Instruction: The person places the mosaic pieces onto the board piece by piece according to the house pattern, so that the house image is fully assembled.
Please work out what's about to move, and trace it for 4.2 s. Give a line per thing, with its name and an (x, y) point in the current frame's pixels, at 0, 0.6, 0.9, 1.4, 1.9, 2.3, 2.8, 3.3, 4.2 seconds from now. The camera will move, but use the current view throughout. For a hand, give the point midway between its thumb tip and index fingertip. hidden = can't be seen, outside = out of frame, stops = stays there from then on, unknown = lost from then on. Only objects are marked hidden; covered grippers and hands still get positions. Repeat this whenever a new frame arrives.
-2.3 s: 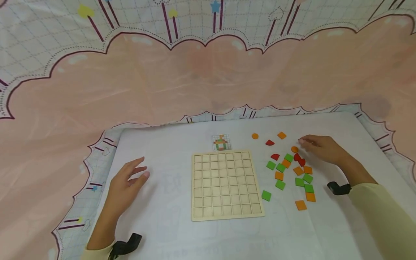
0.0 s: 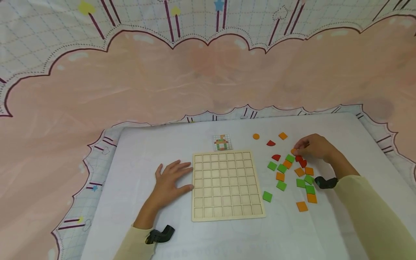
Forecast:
orange round tile: (294, 152) (293, 152) (286, 151) (268, 147) (246, 151) (237, 153) (231, 157) stops
right hand: (289, 151) (287, 152) (280, 149) (262, 146) (242, 149) (234, 151) (227, 156) stops

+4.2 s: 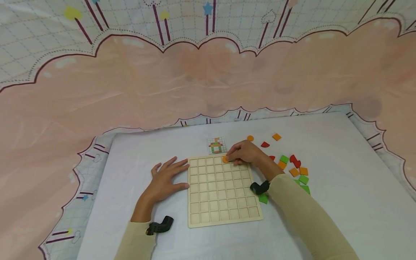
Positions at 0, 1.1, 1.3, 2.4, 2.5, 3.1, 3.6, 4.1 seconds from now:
orange round tile: (250, 138) (249, 138) (249, 138) (251, 137) (251, 137) (250, 138) (243, 140) (237, 146)
right hand: (222, 158) (238, 139) (244, 136) (246, 138) (246, 138) (244, 137) (239, 139) (233, 144)

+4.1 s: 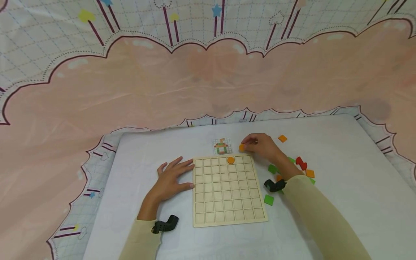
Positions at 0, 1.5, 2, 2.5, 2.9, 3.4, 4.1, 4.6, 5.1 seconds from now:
orange round tile: (242, 148) (225, 159) stops
right hand: (238, 146) (220, 157) (219, 159) (218, 159) (219, 159) (223, 160) (248, 143) (271, 135) (278, 137)

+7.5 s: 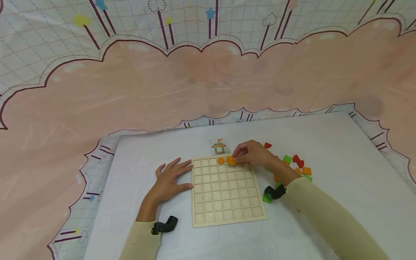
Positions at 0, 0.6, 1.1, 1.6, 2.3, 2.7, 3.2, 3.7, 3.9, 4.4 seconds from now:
orange square tile: (232, 162) (223, 168) stops
right hand: (229, 159) (220, 165) (219, 167) (219, 168) (219, 167) (223, 166) (237, 162) (257, 162) (262, 166) (264, 167)

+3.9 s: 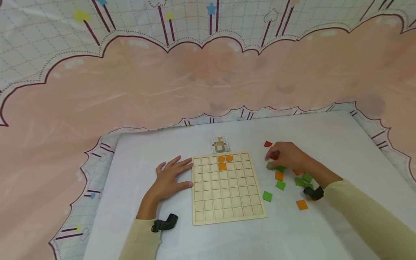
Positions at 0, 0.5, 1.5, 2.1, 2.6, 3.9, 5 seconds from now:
green square tile: (270, 165) (270, 166) (260, 165) (240, 168) (227, 172) (223, 175) (224, 174)
right hand: (262, 164) (265, 166) (258, 161) (238, 165) (225, 170) (222, 172) (226, 173)

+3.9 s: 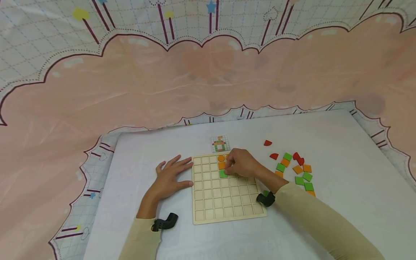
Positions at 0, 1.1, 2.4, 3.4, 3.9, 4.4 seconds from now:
red quarter-circle tile: (268, 143) (268, 143) (267, 142) (267, 141) (259, 146) (250, 154)
right hand: (222, 171) (226, 172) (262, 140) (261, 142) (252, 145) (239, 155)

